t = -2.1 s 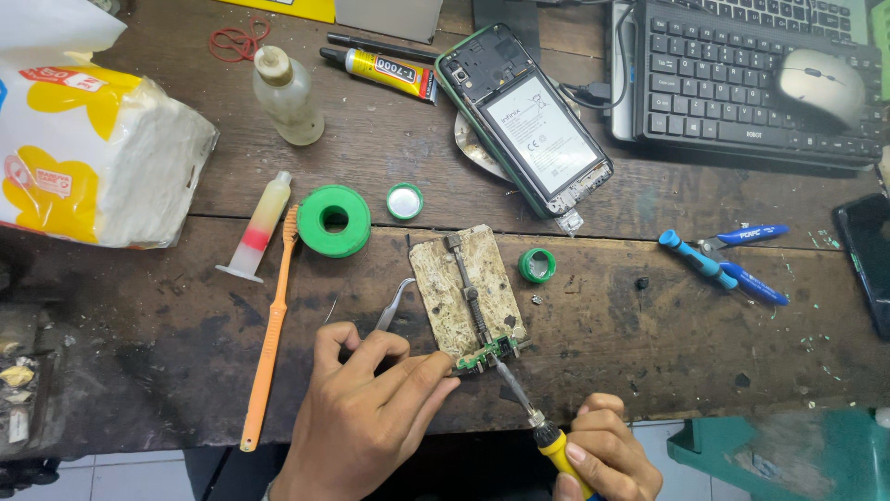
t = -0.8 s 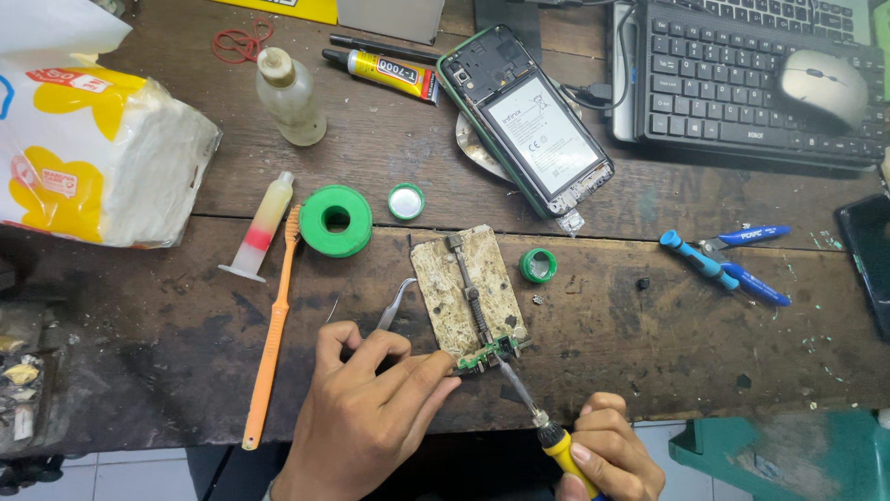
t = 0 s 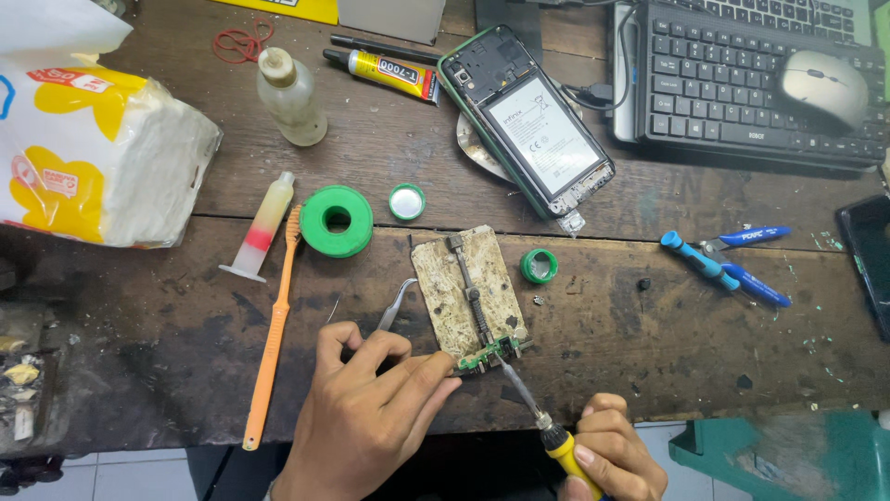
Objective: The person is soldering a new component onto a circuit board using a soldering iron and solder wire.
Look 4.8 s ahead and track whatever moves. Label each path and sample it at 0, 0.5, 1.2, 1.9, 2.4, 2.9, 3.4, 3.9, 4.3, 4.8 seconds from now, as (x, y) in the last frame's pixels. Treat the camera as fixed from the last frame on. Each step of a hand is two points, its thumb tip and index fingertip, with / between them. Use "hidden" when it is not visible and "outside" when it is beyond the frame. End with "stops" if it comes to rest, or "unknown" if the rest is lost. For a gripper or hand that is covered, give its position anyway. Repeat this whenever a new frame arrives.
right hand: (575, 472)/(579, 447) (572, 467)/(573, 446) (572, 469)/(572, 446) (571, 466)/(572, 449) (572, 466)/(573, 446) (569, 466)/(570, 447) (569, 471)/(569, 451) (569, 468)/(571, 448) (560, 464)/(561, 446) (549, 460)/(549, 454)

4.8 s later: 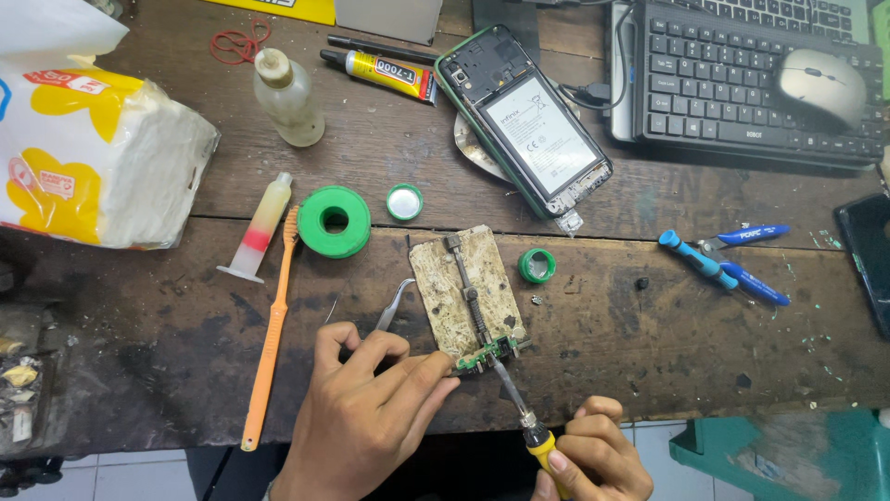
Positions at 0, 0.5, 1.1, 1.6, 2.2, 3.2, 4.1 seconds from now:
right hand: (547, 460)/(547, 454) (558, 460)/(562, 446) (561, 467)/(563, 449) (555, 461)/(553, 452) (564, 469)/(571, 452) (560, 461)/(559, 441) (562, 464)/(561, 444)

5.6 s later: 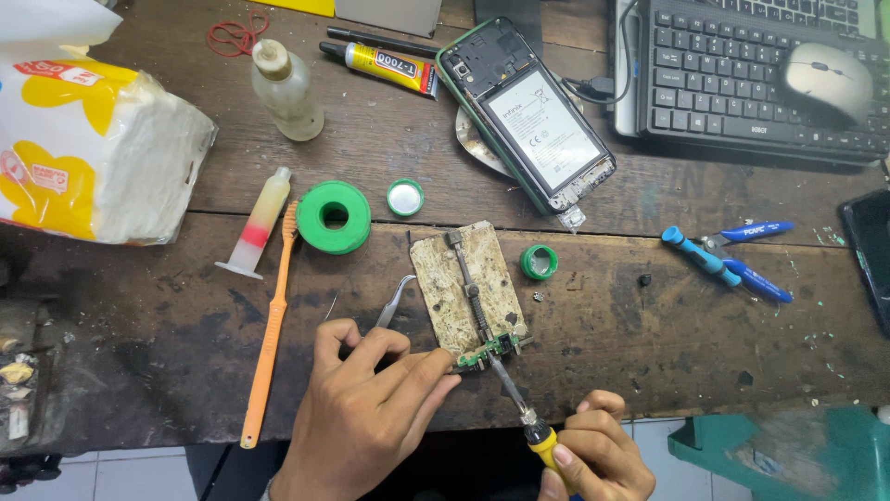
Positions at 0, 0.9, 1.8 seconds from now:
right hand: (555, 456)/(550, 443) (563, 457)/(559, 449) (567, 463)/(570, 453)

